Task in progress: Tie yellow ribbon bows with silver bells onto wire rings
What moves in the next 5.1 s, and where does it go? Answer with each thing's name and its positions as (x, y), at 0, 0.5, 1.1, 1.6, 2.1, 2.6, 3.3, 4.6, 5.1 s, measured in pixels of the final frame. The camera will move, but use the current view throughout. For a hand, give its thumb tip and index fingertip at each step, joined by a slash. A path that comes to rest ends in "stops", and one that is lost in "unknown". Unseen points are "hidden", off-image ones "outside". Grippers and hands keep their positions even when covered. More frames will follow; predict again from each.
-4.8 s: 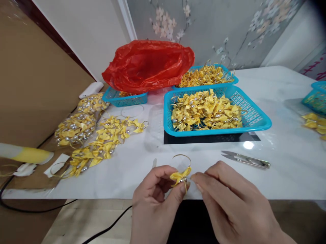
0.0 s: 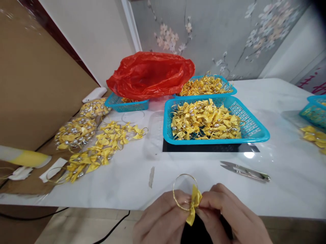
yellow ribbon bow with silver bell and ring: hidden (198, 202) (198, 204) (198, 205) (191, 222) (188, 218) (189, 212) (187, 222) (192, 216)

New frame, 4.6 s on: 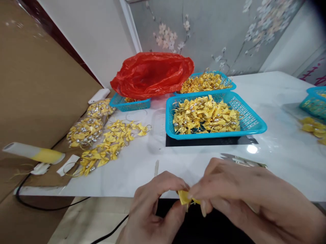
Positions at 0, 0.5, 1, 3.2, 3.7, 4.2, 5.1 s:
yellow ribbon bow with silver bell and ring: (187, 197) (192, 193) (198, 198) (185, 206) (188, 186) (186, 187) (176, 177)
left hand: (179, 202)/(184, 191) (182, 208)/(187, 197) (181, 203)/(198, 210) (182, 219)/(180, 200) (191, 198)/(183, 186) (197, 219)/(184, 179) (176, 177)/(173, 180)

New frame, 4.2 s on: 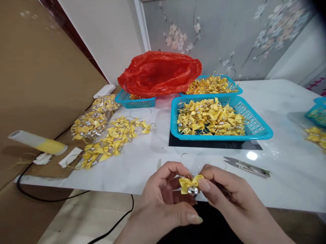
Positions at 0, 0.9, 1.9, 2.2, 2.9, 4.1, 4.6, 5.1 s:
yellow ribbon bow with silver bell and ring: (192, 185) (181, 175) (184, 167) (186, 166) (189, 177) (192, 174) (191, 176) (189, 179)
left hand: (205, 217)/(190, 177) (182, 174)/(178, 177) (184, 165)/(182, 175) (184, 166)/(183, 173) (190, 170)/(185, 180) (176, 168)/(178, 162) (186, 177)/(181, 178) (183, 178)/(186, 176)
right hand: (198, 178)/(201, 200) (191, 174)/(194, 189) (195, 175)/(188, 182) (185, 179)/(183, 186) (196, 175)/(197, 187) (201, 174)/(199, 180) (197, 176)/(196, 185) (196, 182)/(191, 189)

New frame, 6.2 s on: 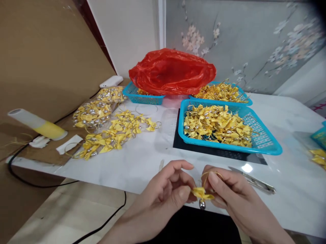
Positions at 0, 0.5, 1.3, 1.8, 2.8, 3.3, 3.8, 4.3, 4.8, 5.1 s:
yellow ribbon bow with silver bell and ring: (202, 195) (208, 177) (188, 170) (202, 162) (193, 166) (193, 167) (193, 168) (190, 170) stops
left hand: (190, 186)/(194, 170) (187, 163)/(199, 165) (168, 166)/(170, 161) (188, 165)/(197, 162) (194, 169)/(192, 167) (190, 171)/(192, 171) (192, 177)/(192, 173) (184, 175)/(191, 185) (183, 172)/(189, 180) (181, 170)/(187, 179)
right hand: (204, 174)/(206, 195) (219, 163)/(219, 174) (193, 186)/(183, 172) (218, 178)/(207, 175) (251, 180)/(250, 160) unknown

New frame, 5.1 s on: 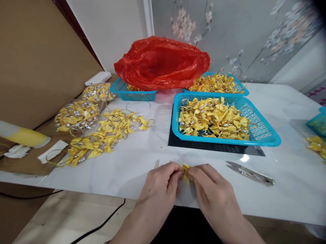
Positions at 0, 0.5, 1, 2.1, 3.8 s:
yellow ribbon bow with silver bell and ring: (185, 171) (182, 167) (195, 172) (197, 180) (184, 198)
left hand: (177, 171)/(184, 180) (179, 173)/(186, 186) (182, 173)/(185, 184) (136, 194)/(132, 187) (187, 232)/(165, 185)
right hand: (194, 175)/(185, 176) (190, 171)/(182, 175) (231, 152)/(235, 155) (234, 156)/(233, 160) (196, 187)/(198, 204)

